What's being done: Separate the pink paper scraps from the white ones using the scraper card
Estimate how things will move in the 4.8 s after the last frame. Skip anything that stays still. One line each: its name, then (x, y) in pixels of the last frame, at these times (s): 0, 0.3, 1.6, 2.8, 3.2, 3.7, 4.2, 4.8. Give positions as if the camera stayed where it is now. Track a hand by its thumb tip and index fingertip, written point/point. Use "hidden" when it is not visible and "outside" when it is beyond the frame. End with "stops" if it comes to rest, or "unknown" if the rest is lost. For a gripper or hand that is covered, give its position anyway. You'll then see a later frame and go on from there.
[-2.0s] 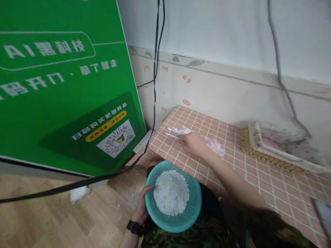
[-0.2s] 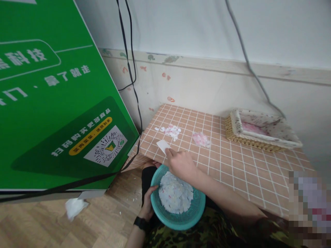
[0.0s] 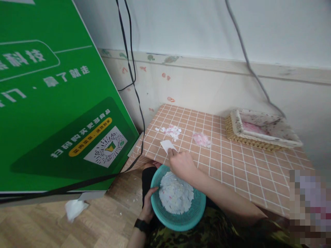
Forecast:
white scraper card: (169, 147) (181, 149) (195, 142) (175, 142) (179, 141) (181, 140) (180, 133) (185, 135)
right hand: (173, 159)/(170, 152) (189, 163)/(184, 154) (197, 145)/(195, 146) (182, 143)/(180, 146) (185, 143)/(183, 145) (187, 140)/(187, 143) (184, 134)/(187, 136) (189, 134)/(193, 136)

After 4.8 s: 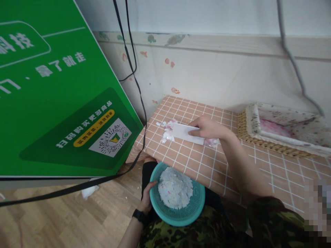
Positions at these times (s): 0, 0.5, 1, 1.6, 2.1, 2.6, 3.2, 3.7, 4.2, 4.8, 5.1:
teal plastic colander with white scraps: (177, 194) (177, 193) (177, 194) (177, 194) (177, 196) (180, 199) (179, 201) (179, 201) (178, 201) (179, 203) (180, 203)
white scraper card: (187, 134) (184, 133) (194, 135) (198, 136) (203, 150) (202, 157) (213, 158) (212, 152) (210, 160) (206, 152) (206, 155)
right hand: (191, 133)/(197, 135) (190, 133)/(195, 135) (196, 134)/(200, 136) (199, 135)/(204, 137) (211, 156)/(209, 160) (211, 162)/(214, 169) (219, 163)/(221, 169) (220, 158)/(221, 164) (218, 166)/(216, 170) (216, 158)/(213, 160) (215, 158)/(217, 163)

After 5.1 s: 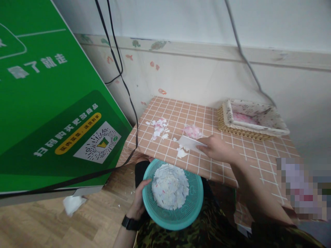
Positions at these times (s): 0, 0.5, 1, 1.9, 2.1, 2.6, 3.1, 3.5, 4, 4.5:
teal plastic colander with white scraps: (173, 194) (173, 194) (173, 194) (168, 189) (167, 189) (167, 189) (167, 190) (167, 190) (164, 189) (163, 189)
white scraper card: (192, 145) (191, 144) (198, 155) (186, 149) (174, 163) (183, 142) (173, 167) (178, 159) (180, 143) (171, 138)
left hand: (151, 179)/(154, 179) (152, 179)/(155, 179) (151, 179)/(155, 179) (147, 176)/(151, 175) (145, 176)/(150, 174) (145, 177)/(149, 174) (145, 177)/(150, 176) (144, 176)/(148, 176) (141, 177)/(146, 176) (141, 177)/(145, 176)
right hand: (199, 146)/(201, 150) (199, 144)/(200, 148) (208, 161)/(205, 160) (199, 160)/(192, 154) (191, 174)/(184, 171) (196, 144)/(189, 143) (189, 173)/(184, 172) (189, 172)/(185, 169) (186, 147)/(187, 150) (178, 140)/(178, 142)

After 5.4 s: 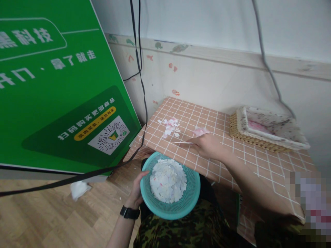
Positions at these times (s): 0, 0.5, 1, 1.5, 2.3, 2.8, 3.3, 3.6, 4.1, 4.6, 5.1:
teal plastic colander with white scraps: (170, 186) (169, 186) (170, 185) (179, 192) (181, 193) (179, 192) (174, 188) (169, 185) (165, 184) stops
white scraper card: (184, 143) (171, 148) (199, 136) (188, 138) (182, 144) (186, 139) (188, 138) (186, 132) stops
left hand: (150, 172)/(154, 171) (150, 173)/(153, 173) (150, 173)/(153, 173) (158, 176)/(162, 177) (160, 177)/(163, 177) (158, 176)/(162, 176) (154, 174)/(157, 174) (149, 172)/(153, 172) (146, 172)/(149, 172) stops
right hand: (192, 144)/(188, 143) (178, 159)/(174, 156) (203, 141)/(202, 142) (194, 140)/(194, 142) (190, 148)/(189, 151) (193, 144)/(195, 148) (194, 142)/(194, 145) (193, 138)/(193, 140) (192, 138)/(193, 141) (194, 135)/(196, 138) (191, 136)/(194, 138)

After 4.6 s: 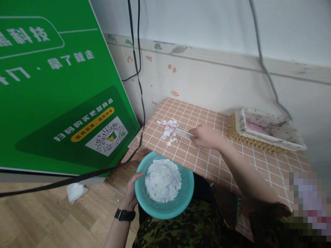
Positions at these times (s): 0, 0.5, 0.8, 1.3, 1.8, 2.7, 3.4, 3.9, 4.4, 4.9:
white scraper card: (185, 134) (184, 135) (183, 131) (184, 136) (185, 133) (185, 141) (176, 145) (173, 155) (181, 151) (174, 140)
right hand: (193, 137)/(195, 140) (191, 137)/(193, 140) (191, 134)/(194, 138) (192, 136)/(195, 140) (193, 135)/(194, 138) (192, 143)/(195, 148) (186, 151)/(183, 152) (183, 160)/(179, 160) (188, 155)/(184, 155) (183, 151)/(182, 147)

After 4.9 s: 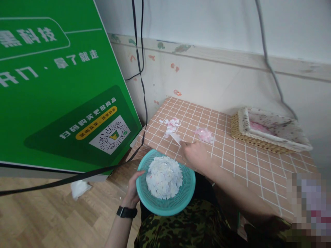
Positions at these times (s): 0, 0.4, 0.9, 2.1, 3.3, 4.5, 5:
teal plastic colander with white scraps: (166, 183) (165, 183) (169, 192) (169, 189) (169, 189) (173, 187) (172, 187)
white scraper card: (176, 138) (181, 128) (177, 124) (184, 128) (193, 125) (194, 144) (190, 142)
left hand: (146, 172)/(149, 172) (145, 172)/(148, 172) (150, 177)/(152, 179) (150, 176)/(153, 178) (150, 176)/(152, 177) (153, 173)/(156, 174) (152, 172)/(153, 172)
right hand: (186, 150)/(184, 146) (188, 132)/(188, 135) (185, 125)/(185, 126) (192, 126)/(192, 128) (201, 125)/(200, 126) (203, 149)/(197, 146) (201, 147)/(197, 147)

